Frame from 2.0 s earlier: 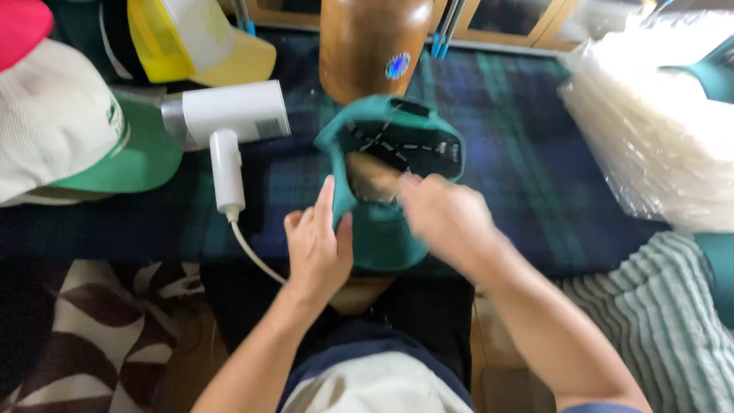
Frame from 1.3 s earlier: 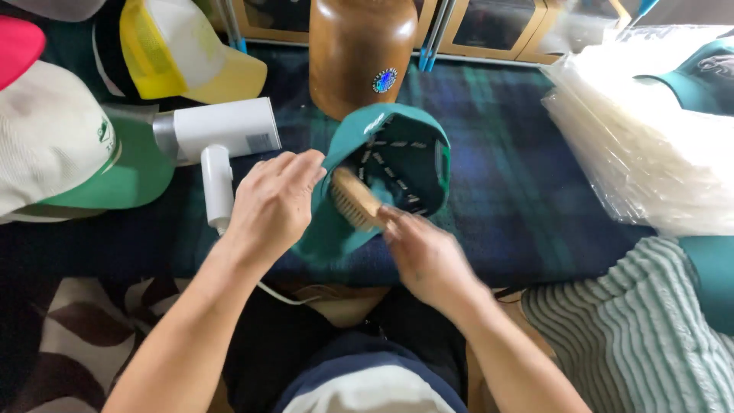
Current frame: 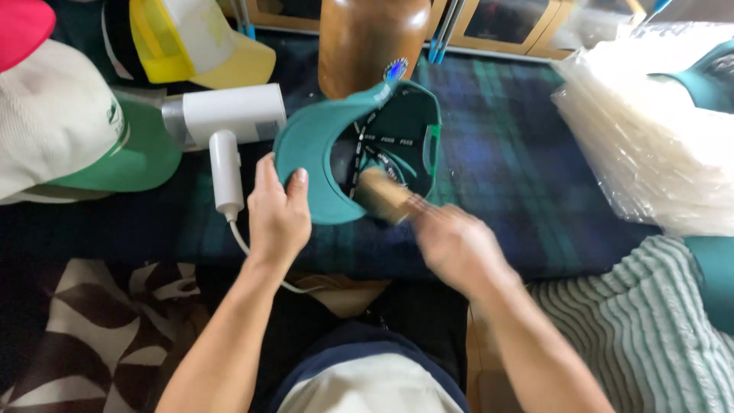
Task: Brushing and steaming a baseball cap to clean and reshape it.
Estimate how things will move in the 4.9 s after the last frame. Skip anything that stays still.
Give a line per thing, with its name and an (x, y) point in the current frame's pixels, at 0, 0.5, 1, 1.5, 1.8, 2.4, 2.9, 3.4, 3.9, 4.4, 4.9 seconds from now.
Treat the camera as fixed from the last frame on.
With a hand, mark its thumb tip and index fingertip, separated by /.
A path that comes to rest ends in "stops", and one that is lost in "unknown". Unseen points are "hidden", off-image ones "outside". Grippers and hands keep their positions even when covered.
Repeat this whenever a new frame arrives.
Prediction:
teal baseball cap: (358, 155) (363, 152) (362, 152) (364, 153) (359, 164) (357, 162) (379, 159) (380, 148) (383, 185) (409, 133) (403, 138)
wooden bristle brush: (387, 195) (412, 146) (372, 176) (423, 150) (419, 146) (380, 202) (429, 153) (401, 196) (411, 198) (401, 187) (387, 194)
left hand: (298, 169)/(284, 154) (302, 167)/(292, 150) (303, 173)/(291, 156) (304, 168)/(291, 148) (298, 174)/(283, 149) (294, 182)/(277, 157) (318, 169)/(309, 132) (352, 60)/(368, 29) (354, 203)/(345, 158) (395, 101)/(399, 77) (369, 113)/(383, 80)
right hand: (425, 226)/(420, 223) (432, 180)/(430, 161) (413, 198)/(400, 191) (440, 187)/(439, 175) (436, 182)/(432, 153) (418, 237)/(408, 219) (448, 187)/(442, 164) (432, 231)/(424, 205) (433, 234)/(429, 207) (438, 219)/(427, 200) (442, 222)/(433, 223)

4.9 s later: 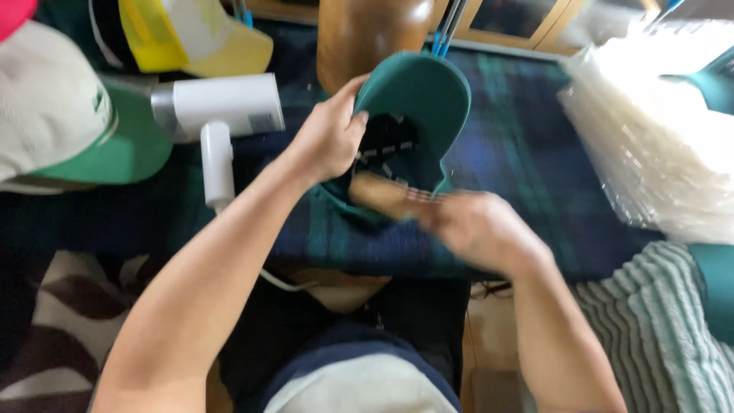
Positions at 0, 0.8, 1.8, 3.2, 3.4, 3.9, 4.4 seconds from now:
teal baseball cap: (399, 138) (416, 110) (413, 126) (415, 128) (404, 104) (416, 117) (426, 141)
wooden bristle brush: (382, 195) (393, 183) (389, 169) (383, 168) (405, 159) (399, 158) (369, 211)
left hand: (363, 111)/(379, 77) (388, 79)/(410, 25) (391, 98)/(408, 67) (390, 105)/(413, 69) (370, 64)/(386, 19) (389, 84)/(402, 46) (414, 97)/(437, 59)
right hand: (438, 226)/(428, 226) (430, 210)/(411, 192) (407, 194)/(401, 183) (403, 191)/(397, 187) (433, 190)/(425, 170) (429, 185)/(417, 165) (403, 233)/(399, 228)

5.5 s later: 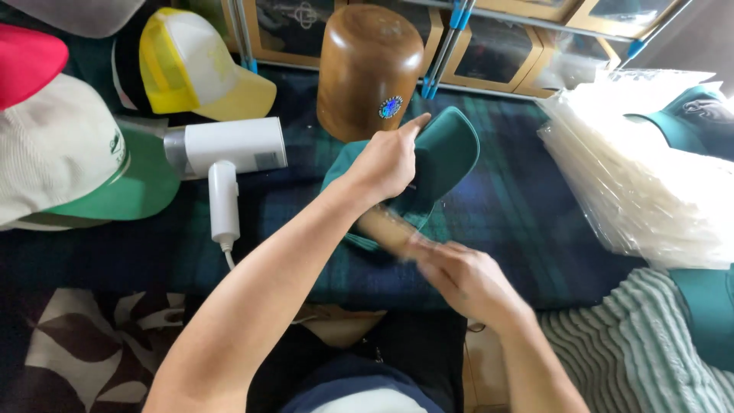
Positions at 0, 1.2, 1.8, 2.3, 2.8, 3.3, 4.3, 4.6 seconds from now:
teal baseball cap: (422, 178) (409, 180) (407, 184) (416, 155) (420, 152) (431, 155) (410, 170) (416, 161)
wooden bristle brush: (388, 231) (383, 233) (387, 227) (372, 214) (397, 204) (407, 206) (374, 236) (391, 222)
left hand: (406, 146)/(426, 121) (397, 150)/(419, 122) (396, 155)/(416, 127) (401, 117)/(418, 87) (405, 122)/(421, 86) (416, 127)/(438, 93) (397, 125)/(409, 101) (404, 121)/(419, 91)
right hand: (423, 262)/(411, 250) (420, 260)/(407, 242) (404, 260)/(398, 241) (401, 239)/(393, 218) (437, 235)/(421, 234) (430, 235)/(421, 219) (411, 256)/(401, 247) (418, 253)/(409, 246)

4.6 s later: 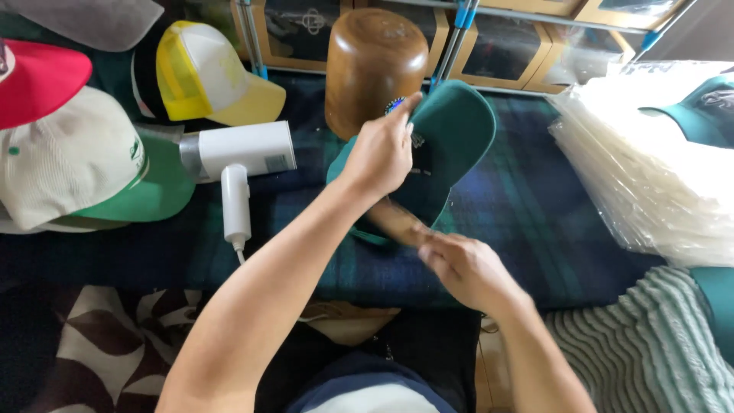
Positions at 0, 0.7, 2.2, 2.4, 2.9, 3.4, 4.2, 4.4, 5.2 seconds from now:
teal baseball cap: (421, 161) (419, 162) (350, 172) (349, 178) (356, 198) (367, 195) (350, 198) (348, 200) (357, 161)
wooden bristle brush: (397, 221) (384, 211) (431, 180) (416, 175) (420, 167) (367, 227) (387, 203) (384, 198) (371, 216)
left hand: (408, 122)/(422, 92) (398, 130)/(409, 96) (331, 215)/(287, 202) (311, 227)/(285, 200) (315, 249)/(300, 225) (323, 256)/(308, 236) (303, 251)/(288, 224) (305, 251)/(284, 222) (354, 208)/(323, 182)
right hand: (424, 252)/(415, 245) (402, 232)/(400, 218) (462, 223)/(459, 199) (446, 221)/(441, 196) (438, 198)/(440, 186) (402, 263)/(387, 231) (420, 235)/(408, 222) (411, 242)/(396, 227) (397, 245)/(384, 224)

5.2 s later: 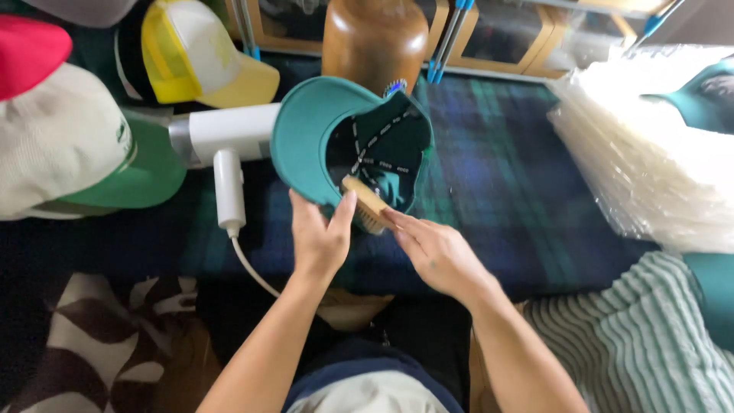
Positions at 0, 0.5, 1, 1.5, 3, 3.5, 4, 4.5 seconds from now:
teal baseball cap: (353, 147) (372, 141) (407, 138) (421, 155) (435, 168) (386, 176) (373, 181) (367, 173)
wooden bristle brush: (367, 203) (421, 177) (400, 167) (396, 199) (381, 246) (498, 132) (473, 107) (348, 202)
left hand: (350, 195)/(318, 168) (332, 164)/(320, 152) (367, 138)/(358, 107) (389, 135)/(393, 109) (429, 117)/(430, 91) (363, 227)/(322, 197) (323, 205)/(316, 192) (334, 225)/(312, 204)
right hand: (394, 233)/(380, 211) (443, 206)/(444, 193) (428, 210)/(417, 182) (400, 220)/(391, 204) (412, 264)/(405, 259) (472, 180)/(486, 180) (463, 151)/(479, 156) (382, 226)/(385, 218)

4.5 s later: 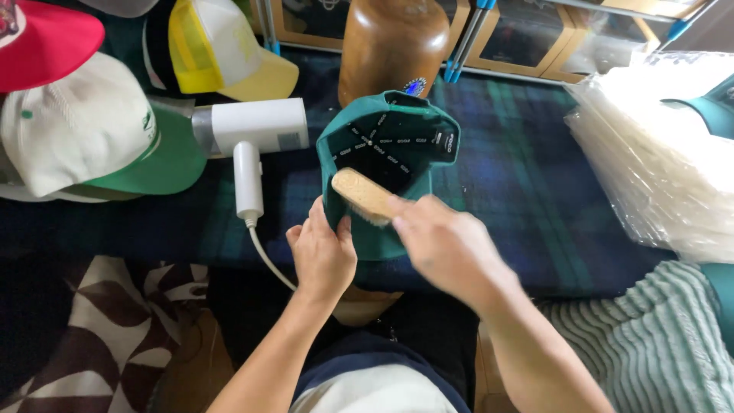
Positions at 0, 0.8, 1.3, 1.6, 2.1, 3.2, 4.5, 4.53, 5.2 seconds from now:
teal baseball cap: (384, 170) (389, 181) (394, 182) (401, 179) (400, 178) (406, 150) (397, 138) (401, 147) (398, 198)
wooden bristle brush: (366, 196) (373, 193) (422, 187) (398, 189) (439, 168) (451, 157) (550, 136) (541, 128) (398, 141)
left hand: (349, 220)/(329, 198) (352, 227)/(331, 195) (353, 221)/(338, 194) (356, 207)/(347, 188) (358, 146)/(378, 133) (351, 181)/(342, 166) (316, 124)/(322, 129) (322, 139)/(326, 139) (368, 220)/(340, 185)
right hand: (399, 222)/(402, 214) (399, 212)/(407, 210) (449, 218)/(443, 216) (443, 199)/(440, 205) (462, 189)/(459, 181) (462, 184)/(470, 173) (566, 192)/(546, 179) (549, 189)/(535, 177) (421, 166)/(433, 141)

